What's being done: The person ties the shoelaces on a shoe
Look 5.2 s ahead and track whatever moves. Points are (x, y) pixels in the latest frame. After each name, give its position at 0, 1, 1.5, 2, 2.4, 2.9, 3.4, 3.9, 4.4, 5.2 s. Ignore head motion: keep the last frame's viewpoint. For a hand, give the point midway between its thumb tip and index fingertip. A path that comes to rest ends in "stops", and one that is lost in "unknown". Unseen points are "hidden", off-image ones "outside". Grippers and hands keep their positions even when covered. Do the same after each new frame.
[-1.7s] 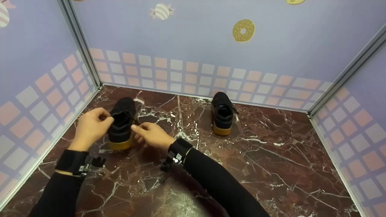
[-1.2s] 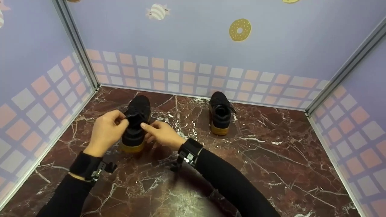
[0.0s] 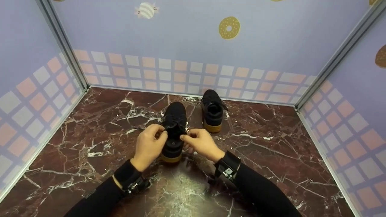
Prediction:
black sneaker with tan sole: (174, 131) (195, 149) (199, 157) (201, 163) (201, 163) (202, 163) stops
black shoelace: (174, 121) (195, 138) (198, 148) (199, 151) (200, 152) (201, 152) (202, 152) (205, 153) stops
left hand: (163, 129) (186, 147) (191, 156) (194, 162) (194, 163) (192, 150) (190, 156) stops
right hand: (181, 138) (202, 154) (207, 162) (210, 169) (211, 170) (212, 160) (217, 156) (223, 148) (230, 145) (223, 149)

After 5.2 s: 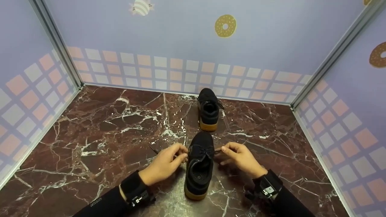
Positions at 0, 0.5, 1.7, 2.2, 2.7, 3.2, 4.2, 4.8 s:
black shoelace: (201, 153) (201, 151) (202, 150) (203, 150) (203, 149) (203, 148) (203, 145) (207, 140)
left hand: (185, 152) (181, 149) (196, 146) (195, 145) (193, 141) (185, 135) (187, 120) (201, 121)
right hand: (219, 148) (221, 147) (211, 143) (211, 145) (215, 140) (223, 134) (230, 122) (226, 110)

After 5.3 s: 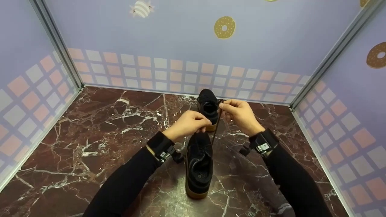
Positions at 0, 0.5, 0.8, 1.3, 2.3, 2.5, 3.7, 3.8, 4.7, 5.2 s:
right hand: (218, 104) (214, 103) (213, 103) (211, 103) (213, 114) (214, 119) (224, 125) (225, 125) (224, 127) (222, 128)

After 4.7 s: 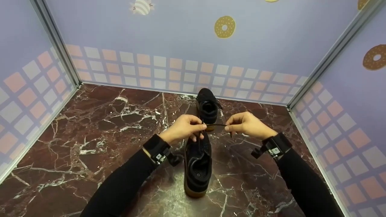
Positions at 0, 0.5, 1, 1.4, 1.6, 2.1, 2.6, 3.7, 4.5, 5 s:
black shoelace: (205, 130) (205, 129) (205, 130) (205, 131) (205, 131) (205, 132) (204, 132) (204, 133) (202, 138) (202, 141)
right hand: (223, 127) (221, 128) (219, 129) (216, 130) (215, 130) (213, 131) (210, 131) (208, 128) (207, 138) (203, 143)

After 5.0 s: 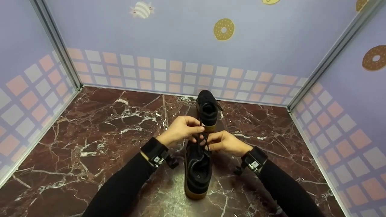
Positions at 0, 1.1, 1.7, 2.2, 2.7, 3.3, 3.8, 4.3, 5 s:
black shoelace: (202, 143) (203, 140) (204, 146) (203, 150) stops
left hand: (202, 126) (193, 129) (186, 137) (184, 138) (182, 139) (182, 137) (184, 139) (186, 140) (182, 133)
right hand: (203, 145) (227, 137) (238, 132) (238, 132) (237, 133) (238, 132) (239, 133) (239, 133) (243, 129)

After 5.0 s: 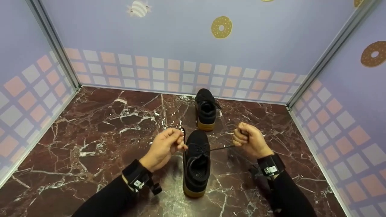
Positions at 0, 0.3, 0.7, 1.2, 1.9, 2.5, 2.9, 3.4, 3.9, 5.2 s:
black shoelace: (201, 150) (200, 150) (200, 150) (203, 149) (204, 146) (202, 145) (201, 146) (199, 145) (199, 144) (196, 143)
left hand: (180, 132) (174, 133) (175, 138) (192, 132) (195, 129) (186, 125) (183, 138) stops
right hand: (241, 128) (240, 128) (240, 130) (246, 119) (238, 105) (233, 104) (228, 102) (211, 99) (198, 98) (200, 115)

